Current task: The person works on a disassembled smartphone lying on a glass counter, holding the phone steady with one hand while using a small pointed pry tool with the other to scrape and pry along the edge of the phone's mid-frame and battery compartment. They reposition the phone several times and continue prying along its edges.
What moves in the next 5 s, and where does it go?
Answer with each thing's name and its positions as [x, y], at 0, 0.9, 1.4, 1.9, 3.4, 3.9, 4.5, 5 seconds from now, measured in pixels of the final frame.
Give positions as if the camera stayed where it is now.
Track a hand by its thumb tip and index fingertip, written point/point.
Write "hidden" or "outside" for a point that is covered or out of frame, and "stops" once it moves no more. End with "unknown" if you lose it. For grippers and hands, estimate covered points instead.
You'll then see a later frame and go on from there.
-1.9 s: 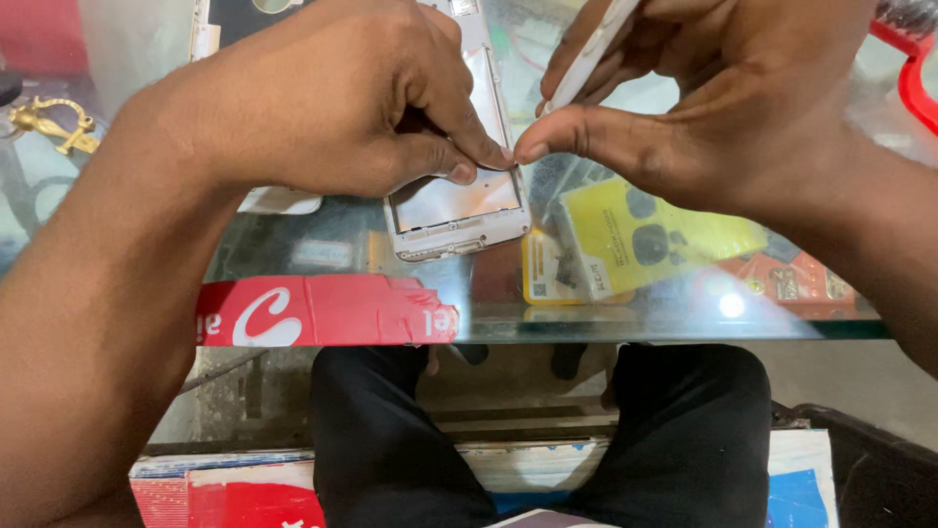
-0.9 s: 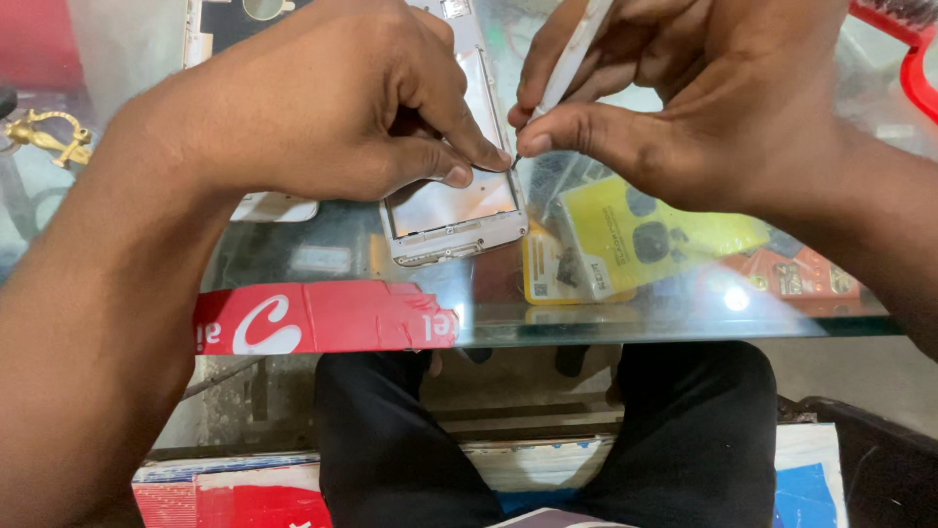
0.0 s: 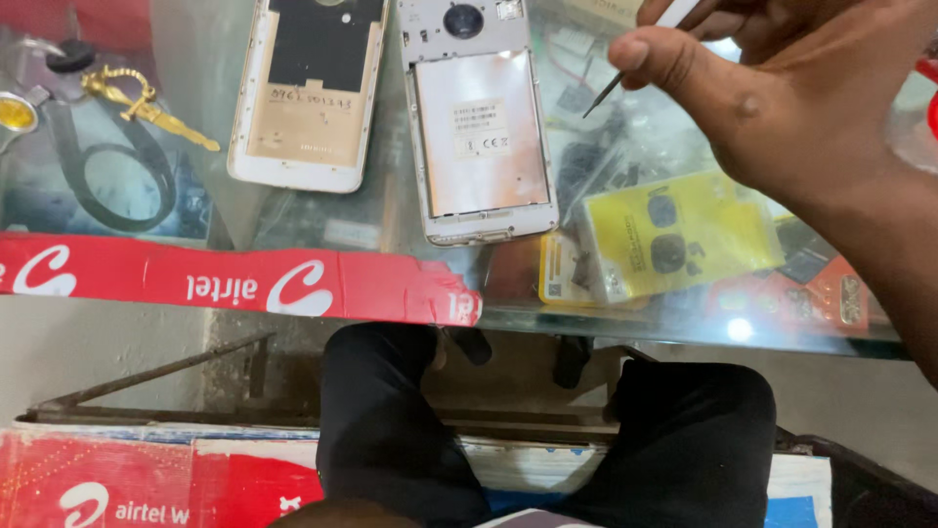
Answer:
opened white smartphone: [476, 110] [479, 104] [477, 100] [476, 101] [501, 134] [505, 135] [503, 134] [522, 141]
white precision screwdriver: [674, 15] outside [693, 53] [531, 206] [588, 218] [595, 220] [577, 241] hidden
left hand: outside [346, 139]/[472, 74] [402, 53]/outside [394, 47]/outside [397, 73]/[451, 28] [402, 70]/[452, 23] [380, 79]/[440, 24] [384, 52]/[420, 8]
right hand: [657, 59]/[678, 58] [624, 41]/[655, 25] [617, 106]/[621, 94] [556, 245]/[506, 149] [584, 259]/[550, 185] [592, 256]/[558, 176] [585, 252]/[533, 181] [615, 250]/[561, 211]

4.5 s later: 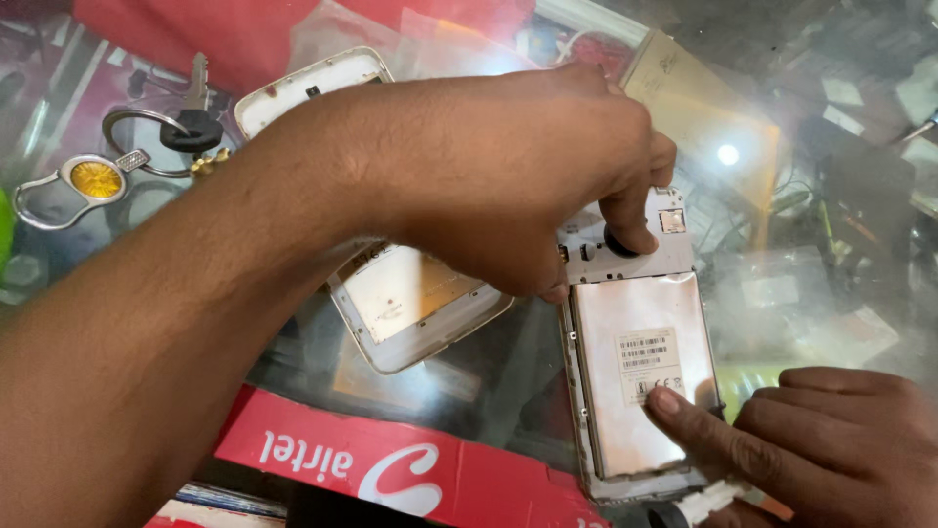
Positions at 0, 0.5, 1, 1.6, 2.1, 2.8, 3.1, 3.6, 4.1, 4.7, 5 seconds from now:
opened white smartphone: [639, 340] [644, 334] [649, 331] [642, 324] [641, 324] [636, 327] [637, 329] [650, 348] [648, 346] [671, 376] [667, 384]
white precision screwdriver: [711, 499] hidden hidden hidden hidden hidden hidden [909, 408] [788, 475] [909, 401] [925, 396]
left hand: [540, 276]/[631, 240] [560, 255]/[626, 230] [558, 260]/[616, 220] [560, 273]/[615, 219] [571, 241]/[611, 211] [586, 235]/[625, 207] [508, 250]/[525, 225] [554, 284]/[626, 265] [558, 328]/[651, 270] [576, 344]/[682, 291] [563, 348]/[660, 299]
right hand: [710, 505]/[662, 402] [716, 476]/[666, 418] [712, 467]/[669, 411] [692, 446]/[660, 381] [681, 450]/[653, 382] [663, 428]/[637, 377] [776, 417]/[765, 366] [839, 357]/[828, 341] [695, 473]/[712, 465] [820, 371]/[821, 361] [791, 364]/[781, 356]

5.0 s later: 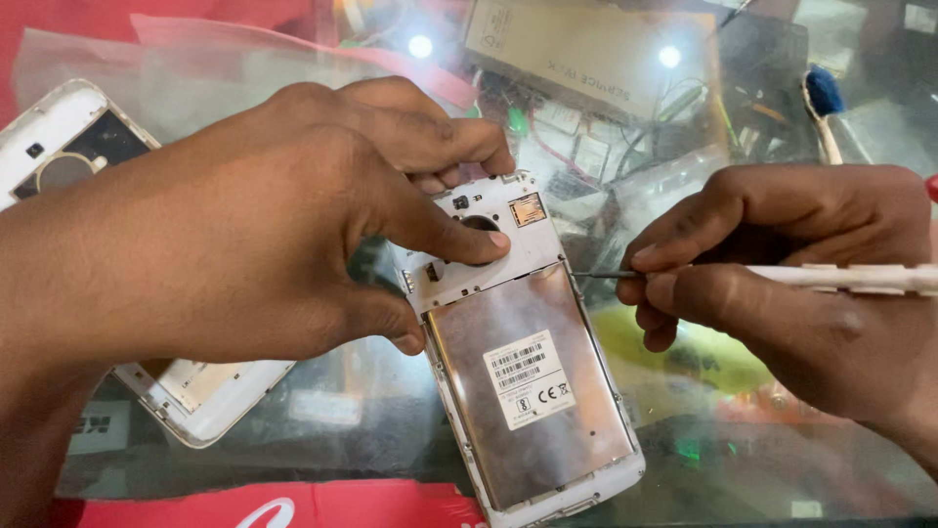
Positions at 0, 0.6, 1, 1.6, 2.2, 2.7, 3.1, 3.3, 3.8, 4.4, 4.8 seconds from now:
white precision screwdriver: [791, 277] [806, 309] [815, 326] [766, 443] [751, 441] [729, 328] [616, 445] [625, 443] [645, 457] [629, 462] [622, 470]
left hand: [402, 336]/[484, 256] [394, 349]/[490, 259] [397, 353]/[495, 259] [412, 319]/[500, 236] [412, 314]/[501, 224] [412, 316]/[497, 213] [430, 311]/[488, 196] [422, 302]/[493, 192] [410, 285]/[411, 230] [405, 296]/[411, 273] [417, 280]/[418, 250]
right hand: [663, 279]/[654, 273] [649, 291]/[638, 284] [676, 331]/[671, 326] [653, 382]/[665, 360] [648, 361]/[664, 355] [679, 387]/[672, 342] outside/[543, 451] [571, 509]/[538, 430] [596, 494]/[554, 421] [603, 510]/[516, 379] [556, 496]/[504, 379]

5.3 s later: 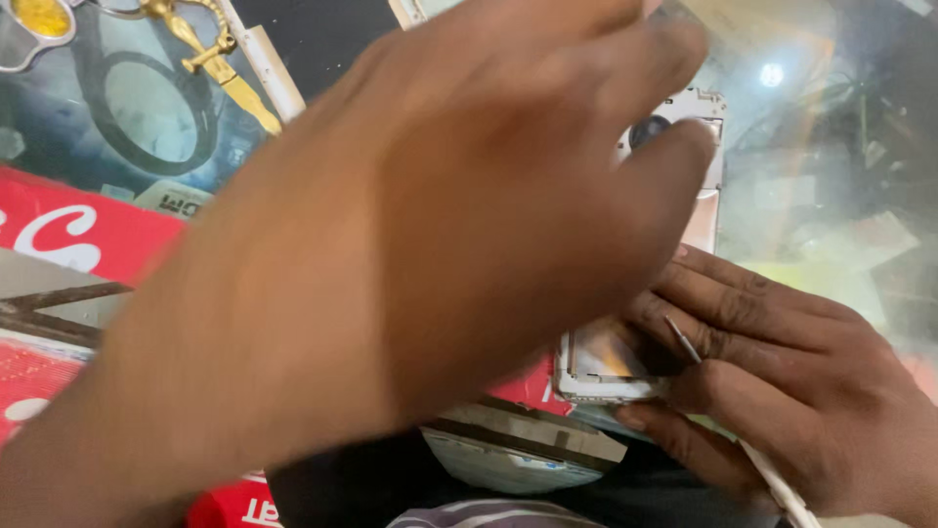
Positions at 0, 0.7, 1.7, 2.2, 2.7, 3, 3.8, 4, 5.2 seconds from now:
opened white smartphone: [667, 246] [638, 241] [630, 246] [640, 237] stops
white precision screwdriver: [747, 447] [756, 449] [666, 96] [609, 91] [603, 90] [652, 103] [598, 109] [615, 111] [815, 271]
left hand: [589, 225]/[582, 179] [588, 435]/[612, 340] [599, 426]/[622, 332] [602, 421]/[622, 324] [596, 422]/[621, 328] [595, 426]/[620, 332] stops
right hand: [619, 400]/[668, 381] [620, 413]/[659, 383] [557, 82]/[543, 52] [537, 96]/[542, 72] [536, 87]/[541, 68] [570, 93]/[570, 67] [531, 121]/[538, 90] [538, 117]/[551, 87] [736, 249]/[749, 259]

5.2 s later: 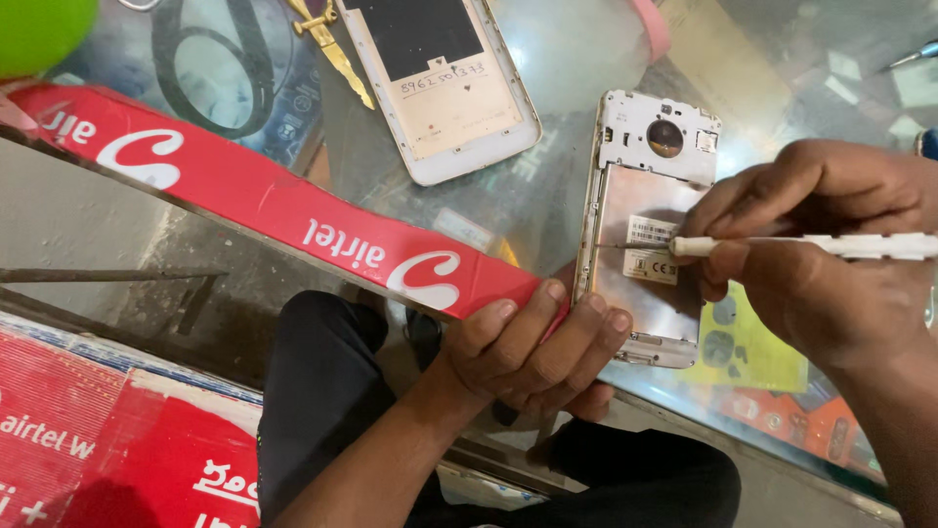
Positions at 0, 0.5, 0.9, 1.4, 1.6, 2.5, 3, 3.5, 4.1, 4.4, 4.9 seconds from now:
white precision screwdriver: [784, 246] [759, 261] [757, 265] [758, 271] [759, 272] [765, 291] [746, 287] [725, 292] [725, 292] [730, 291] [760, 285]
left hand: [595, 397]/[623, 306] [592, 402]/[624, 311] [593, 402]/[625, 311] [593, 402]/[627, 315] [593, 402]/[626, 315] [594, 313]/[596, 298] [596, 299]/[555, 275] [596, 311]/[531, 258] [594, 318]/[548, 255] [597, 312]/[547, 251] [585, 325]/[577, 307]
right hand: [724, 232]/[734, 238] [715, 262]/[724, 262] [709, 270]/[719, 262] [704, 272]/[722, 262] [704, 270]/[719, 264] [696, 296]/[711, 288] [684, 282]/[698, 278] [650, 289]/[657, 264] [654, 320]/[626, 264] [663, 296]/[675, 273] [691, 279]/[708, 269]

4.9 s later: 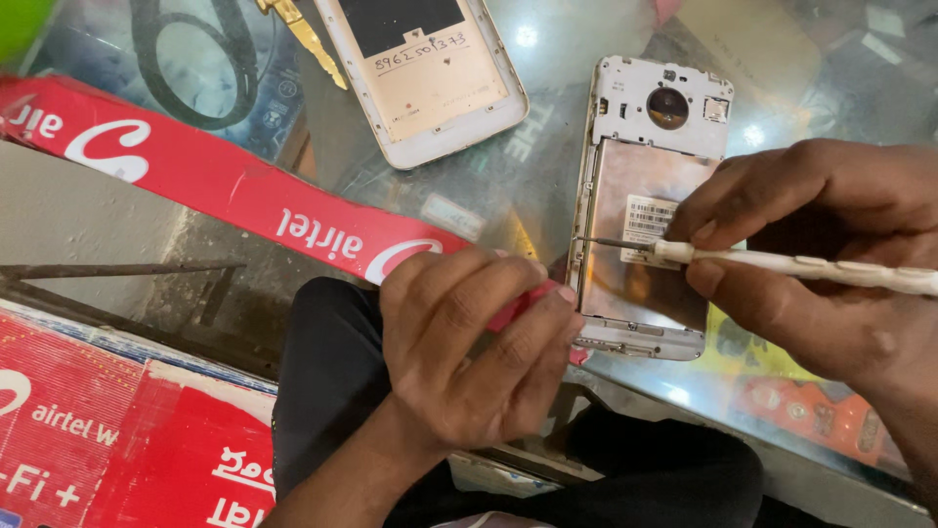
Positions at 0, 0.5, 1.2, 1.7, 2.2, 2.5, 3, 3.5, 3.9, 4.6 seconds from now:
white precision screwdriver: [777, 264] [779, 272] [775, 278] [770, 281] stops
left hand: [580, 312]/[569, 293] [611, 389]/[601, 304] [614, 391]/[596, 313] [612, 389]/[592, 312] [613, 393]/[592, 312] [612, 389]/[592, 312] [610, 392]/[593, 312] [614, 382]/[597, 305] [587, 331]/[582, 271] [585, 335]/[576, 254]
right hand: [698, 260]/[717, 248] [713, 269]/[736, 264] [706, 274]/[729, 266] [696, 272]/[724, 263] [690, 271]/[723, 263] [689, 269]/[718, 260] [693, 274]/[723, 266] stops

